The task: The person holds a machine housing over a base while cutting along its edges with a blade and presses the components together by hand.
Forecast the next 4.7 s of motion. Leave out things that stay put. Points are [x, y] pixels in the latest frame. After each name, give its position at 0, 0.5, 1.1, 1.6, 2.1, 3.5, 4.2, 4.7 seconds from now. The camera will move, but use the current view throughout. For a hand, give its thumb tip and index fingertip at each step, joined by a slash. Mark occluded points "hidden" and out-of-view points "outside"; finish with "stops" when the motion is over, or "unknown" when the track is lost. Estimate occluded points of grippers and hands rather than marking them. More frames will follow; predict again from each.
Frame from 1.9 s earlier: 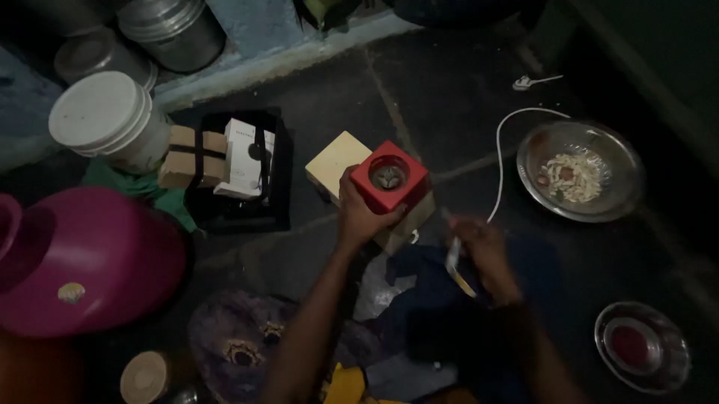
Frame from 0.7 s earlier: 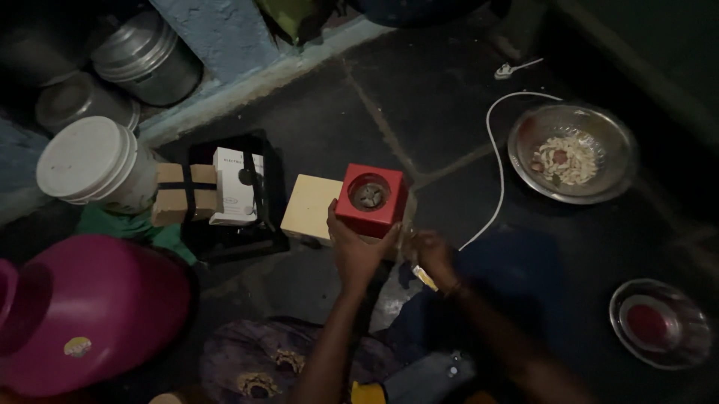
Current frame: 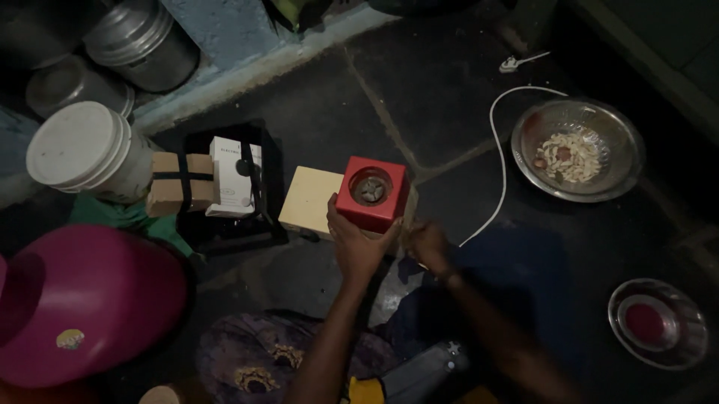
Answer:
small knife with yellow handle: [415, 254] [410, 240] hidden hidden [410, 226] [416, 221] stops
right hand: [408, 233]/[410, 239] [410, 226]/[411, 227] [411, 228]/[414, 233] [410, 221]/[413, 226] [408, 232]/[416, 222] [414, 214]/[417, 216] stops

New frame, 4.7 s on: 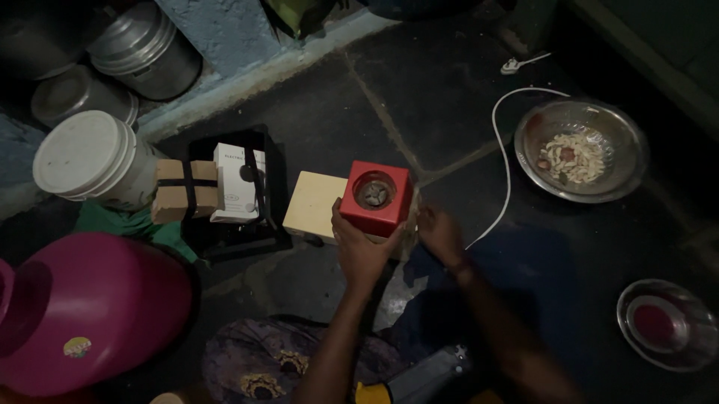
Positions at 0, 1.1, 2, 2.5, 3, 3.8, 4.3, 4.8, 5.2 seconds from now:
small knife with yellow handle: [421, 221] [425, 208] [420, 203] [421, 204] [420, 205] [421, 207] [422, 207] [421, 205] [420, 199]
right hand: [420, 213]/[421, 213] [416, 202]/[421, 194] [413, 201]/[414, 190] [414, 204]/[415, 193] [416, 204]/[415, 192] [417, 207]/[415, 194] [415, 208]/[415, 198] [416, 201]/[417, 192] [414, 194]/[414, 183]

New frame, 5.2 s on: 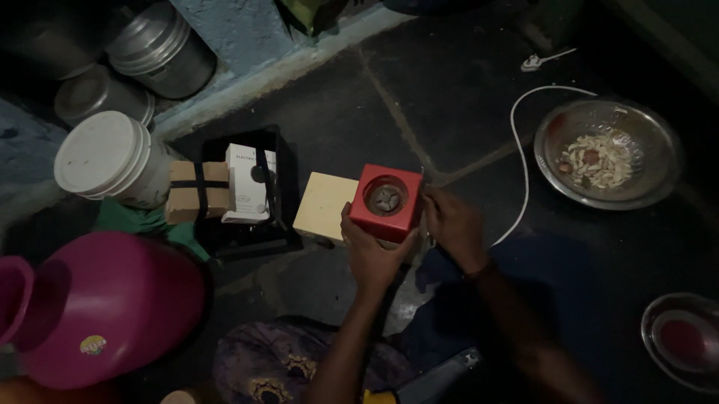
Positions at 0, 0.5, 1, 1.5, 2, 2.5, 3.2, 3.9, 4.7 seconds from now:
small knife with yellow handle: [431, 204] [434, 205] [433, 207] [442, 207] [447, 218] [449, 218] [447, 220] [445, 220] [439, 215]
right hand: [426, 199]/[426, 188] [427, 203]/[424, 191] [428, 204]/[426, 193] [432, 204]/[434, 191] [432, 211]/[430, 209] [436, 213]/[432, 213] [435, 209]/[430, 210] [433, 207]/[428, 206] [430, 201]/[429, 200]

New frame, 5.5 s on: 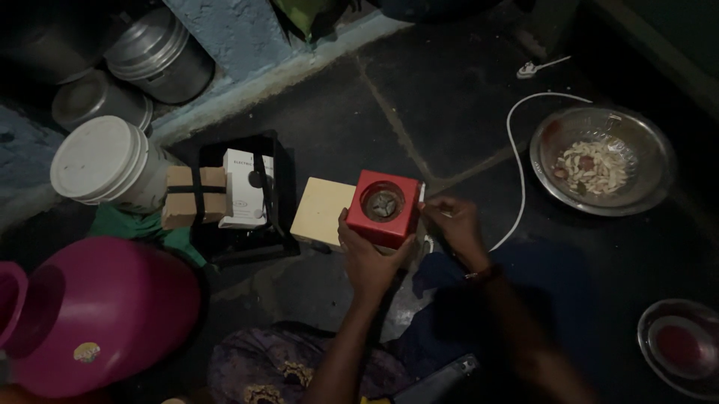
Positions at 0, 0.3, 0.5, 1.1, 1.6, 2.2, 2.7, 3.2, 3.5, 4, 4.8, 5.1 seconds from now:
small knife with yellow handle: [436, 218] [435, 217] [434, 218] [439, 214] [439, 213] [433, 224] [433, 231] [429, 232] [429, 233] [429, 234] [428, 231] [424, 230]
right hand: [423, 206]/[423, 206] [423, 206]/[421, 204] [426, 209]/[422, 206] [432, 202]/[428, 199] [434, 205]/[436, 194] [425, 215]/[426, 204] [426, 215]/[425, 211] [424, 215]/[422, 206] [422, 217]/[419, 208] [421, 218]/[420, 210] [420, 213]/[421, 205] [415, 215]/[416, 201]

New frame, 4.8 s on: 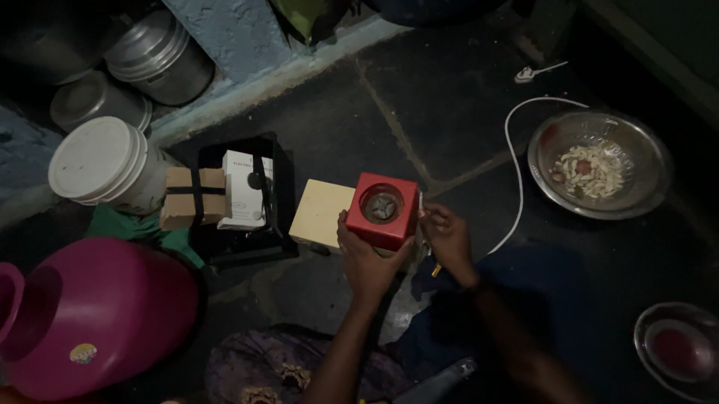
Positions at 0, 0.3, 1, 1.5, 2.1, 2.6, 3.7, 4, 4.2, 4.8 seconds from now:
small knife with yellow handle: [428, 231] [425, 231] [427, 227] [426, 226] [429, 226] [427, 225] [431, 253] [435, 259] [437, 261] [439, 255]
right hand: [421, 214]/[421, 205] [415, 215]/[417, 202] [415, 213]/[416, 203] [419, 213]/[418, 202] [421, 207]/[422, 200] [420, 214]/[421, 204] [426, 232]/[422, 231] [424, 233]/[420, 229] [421, 239]/[424, 236] [425, 232]/[425, 233]

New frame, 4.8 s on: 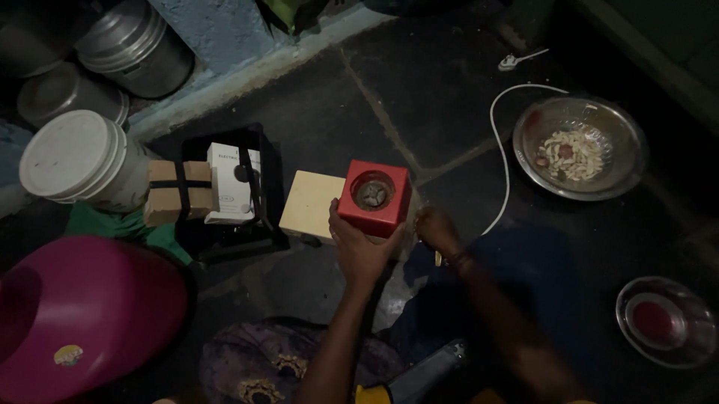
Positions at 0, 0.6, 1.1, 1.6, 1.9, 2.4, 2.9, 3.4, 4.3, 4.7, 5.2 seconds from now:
small knife with yellow handle: [431, 244] [432, 245] [435, 245] [434, 250] [427, 230] [423, 217] [421, 223] [429, 256] [437, 245] [446, 197] [446, 223]
left hand: [404, 227]/[333, 200] [402, 227]/[333, 201] [405, 226]/[333, 201] [403, 227]/[332, 201] [405, 225]/[333, 199] [404, 225]/[333, 199] [405, 226]/[332, 199] [403, 226]/[333, 199] [405, 227]/[334, 200] [398, 230]/[343, 206] [431, 255]/[432, 244]
right hand: [417, 222]/[417, 223] [415, 225]/[413, 229] [421, 220]/[417, 218] [413, 229]/[410, 229] [418, 212]/[416, 201] [417, 217]/[415, 202] [417, 221]/[419, 210] [413, 246]/[415, 244] [420, 223]/[411, 228] [452, 195]/[439, 189] [463, 186]/[433, 181]

